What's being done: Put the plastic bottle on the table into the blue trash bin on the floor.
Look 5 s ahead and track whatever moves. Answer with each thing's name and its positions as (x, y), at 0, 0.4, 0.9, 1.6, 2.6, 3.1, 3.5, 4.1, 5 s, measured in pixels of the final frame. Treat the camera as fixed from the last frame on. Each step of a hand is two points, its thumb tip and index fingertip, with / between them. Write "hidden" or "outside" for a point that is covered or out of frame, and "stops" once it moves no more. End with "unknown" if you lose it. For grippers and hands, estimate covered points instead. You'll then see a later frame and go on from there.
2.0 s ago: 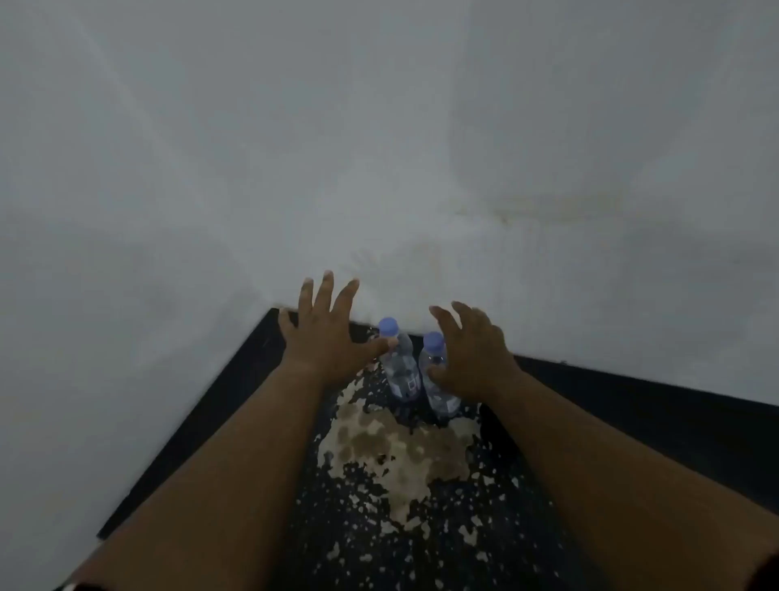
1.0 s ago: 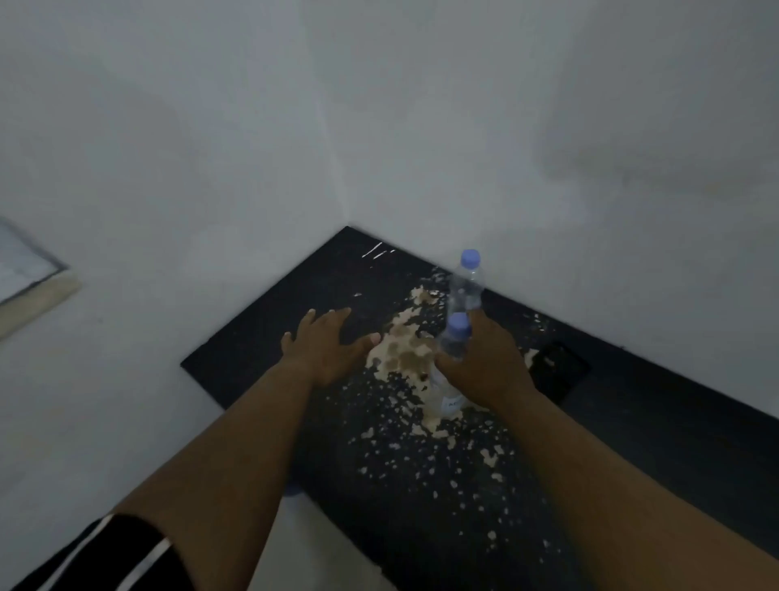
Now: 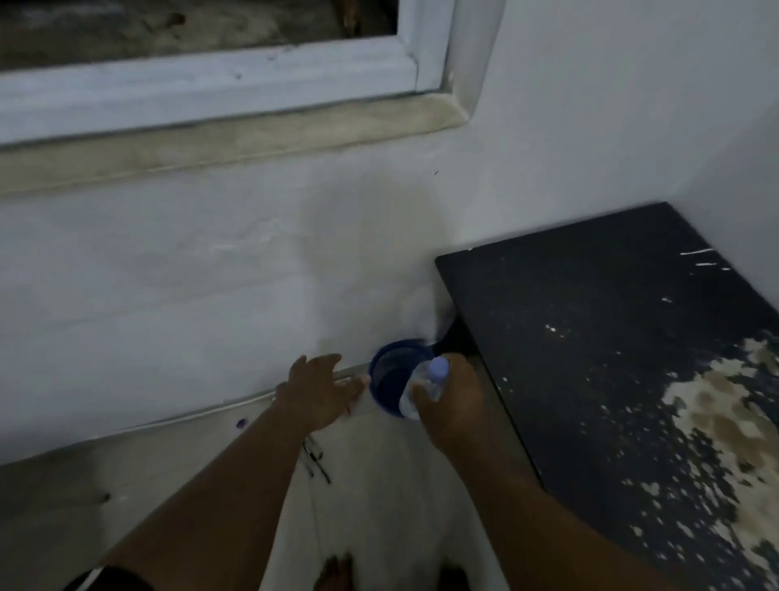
clear plastic bottle with light blue cap: (424, 386) (419, 388) (417, 399) (406, 394) (401, 399) stops
clear plastic bottle with light blue cap: outside outside outside outside outside outside outside outside (324, 341)
left hand: (368, 377)/(336, 353) (390, 412)/(376, 387) (399, 428)/(397, 404) (384, 414)/(384, 408) (412, 344)/(401, 306) (748, 354)/(705, 266) outside outside (354, 353)/(327, 326)
right hand: (421, 383)/(430, 377) (413, 389)/(428, 378) (409, 399)/(426, 390) (405, 391)/(419, 382) (452, 337)/(481, 309) outside outside outside (417, 361)/(420, 346)

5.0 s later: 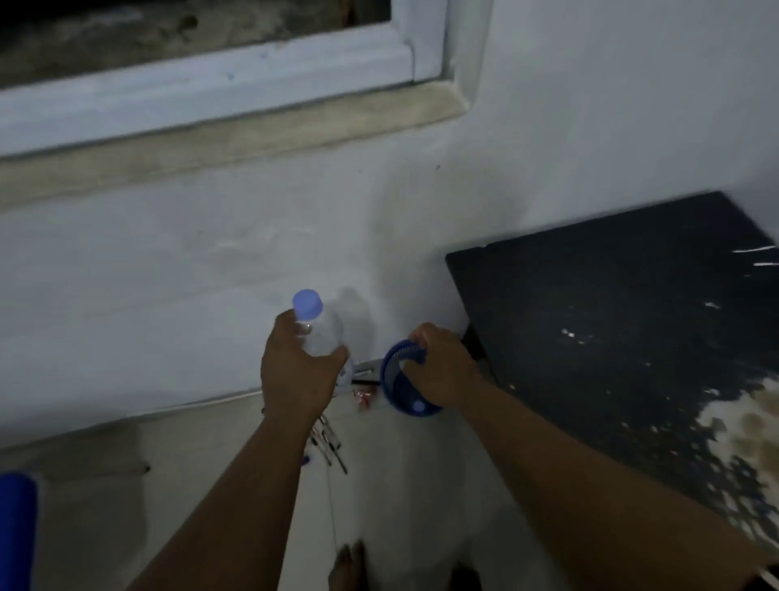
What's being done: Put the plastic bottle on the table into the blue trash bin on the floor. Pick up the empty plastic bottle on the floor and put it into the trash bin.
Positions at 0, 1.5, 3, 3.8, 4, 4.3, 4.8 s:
clear plastic bottle with light blue cap: (321, 341) (408, 378) stops
crushed bottle with red label: (364, 396) (364, 396) (364, 396) (355, 405) (354, 404) (328, 371) (404, 385)
crushed bottle with blue label and dark blue cap: (303, 442) (303, 442) (303, 442) (300, 443) (300, 440) (294, 414) (340, 369)
left hand: (342, 354)/(315, 328) (368, 402)/(355, 376) (315, 444)/(298, 424) (303, 440)/(293, 429) (300, 432)/(292, 431) (290, 410)/(288, 418) (331, 373)/(328, 378)
right hand: (407, 362)/(411, 348) (417, 420)/(421, 408) (351, 417)/(351, 399) (352, 422)/(355, 403) (347, 421)/(356, 402) (315, 392)/(329, 379) (390, 374)/(419, 367)

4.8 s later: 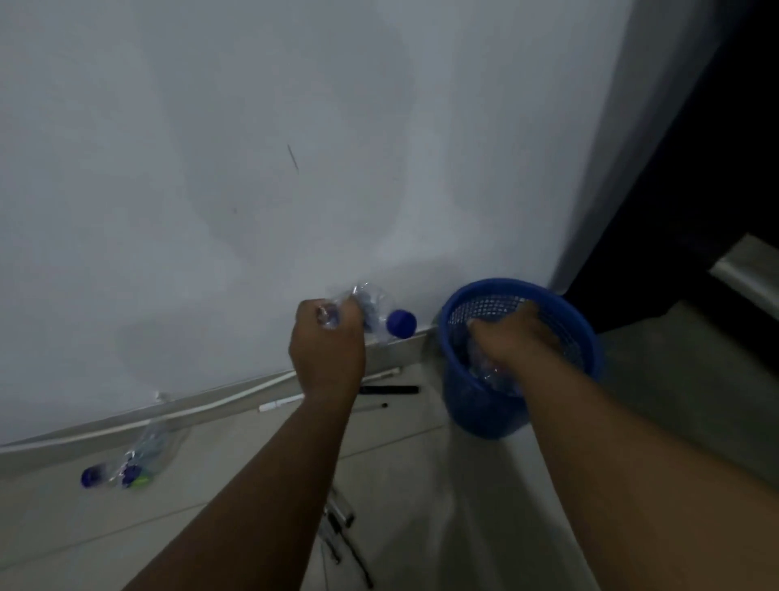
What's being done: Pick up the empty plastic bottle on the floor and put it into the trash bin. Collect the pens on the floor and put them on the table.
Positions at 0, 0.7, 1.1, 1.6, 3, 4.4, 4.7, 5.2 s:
crushed bottle with blue label and dark blue cap: (363, 316) (432, 324) (512, 376) stops
crushed bottle with green label: (128, 463) (128, 463) (128, 463) (128, 463) (515, 313) (513, 346) stops
bunch of ballpoint pens: (340, 526) (340, 526) (340, 526) (340, 526) (340, 526) (316, 502) (300, 495) (262, 451)
bunch of dark-capped markers: (387, 388) (387, 388) (387, 388) (387, 388) (387, 388) (380, 416) (376, 401) (327, 434)
left hand: (350, 301)/(341, 315) (424, 339)/(389, 320) (184, 419)/(158, 402) (191, 469)/(168, 447) (402, 338)/(391, 337) (332, 476)/(299, 495) (306, 488)/(292, 493) (267, 451)/(259, 447)
right hand: (473, 317)/(526, 307) (418, 296)/(431, 299) (310, 410)/(321, 386) (294, 454)/(294, 421) (485, 316)/(522, 325) (398, 419)/(391, 387) (389, 414)/(389, 400) (342, 450)/(346, 433)

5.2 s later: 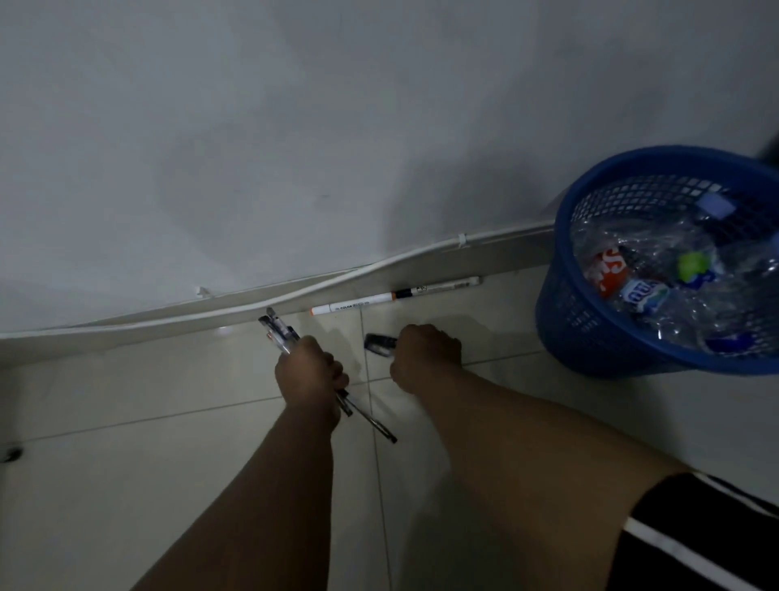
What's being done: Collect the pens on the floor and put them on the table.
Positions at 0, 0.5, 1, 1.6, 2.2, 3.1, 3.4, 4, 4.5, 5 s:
bunch of ballpoint pens: (310, 363) (294, 359) (358, 321) (356, 328) (319, 323) (224, 253) (209, 223) hidden hidden hidden
bunch of dark-capped markers: (387, 346) (418, 294) (448, 322) (448, 296) (406, 270) (412, 227) (425, 214) hidden hidden hidden
white marker with orange ends: (353, 303) (353, 303) (353, 303) (379, 323) (377, 315) (400, 299) (388, 280) hidden hidden hidden
left hand: (317, 362)/(306, 360) (301, 352)/(295, 350) (350, 353)/(353, 305) (366, 350)/(358, 352) (361, 299)/(345, 319) (250, 250)/(254, 264) (212, 180)/(223, 205) unknown
right hand: (403, 368)/(409, 348) (436, 303)/(422, 283) (463, 351)/(470, 334) (429, 314)/(449, 317) (357, 252)/(359, 286) (341, 269)/(370, 251) (354, 237)/(377, 231) unknown

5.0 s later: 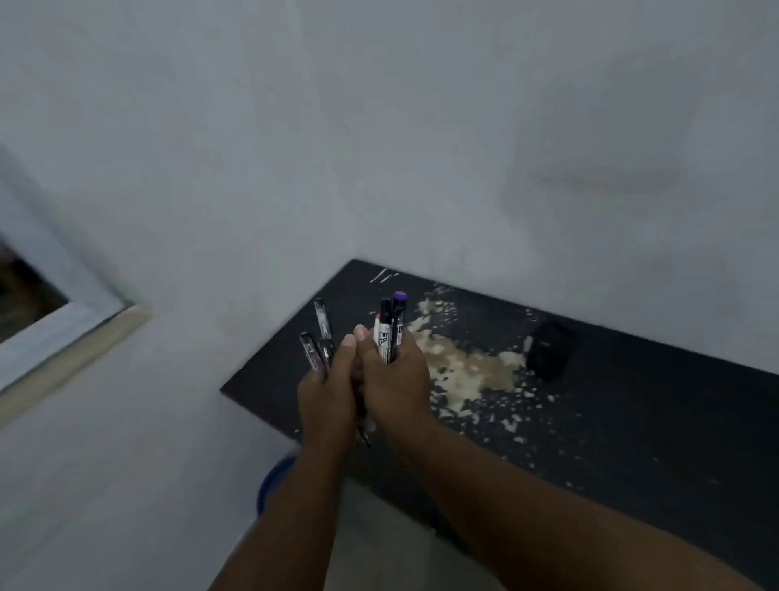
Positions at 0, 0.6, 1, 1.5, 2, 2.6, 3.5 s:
bunch of ballpoint pens: (326, 356) (521, 267) (534, 278) (541, 304) (533, 306) (547, 318) (545, 325)
bunch of dark-capped markers: (392, 329) (587, 269) (592, 291) (589, 311) (583, 311) (571, 323) (568, 321)
white marker with orange ends: (376, 335) (484, 320) (534, 313) (581, 306) (573, 306) (575, 316) (569, 314)
left hand: (352, 341)/(371, 359) (548, 259)/(559, 275) (554, 274)/(560, 298) (561, 300)/(563, 313) (553, 301)/(557, 316) (551, 320)/(555, 330) (553, 340)/(546, 328)
right hand: (360, 329)/(365, 342) (565, 261)/(563, 272) (576, 278)/(577, 284) (570, 300)/(573, 306) (565, 298)/(568, 308) (567, 305)/(569, 312) (555, 308)/(557, 314)

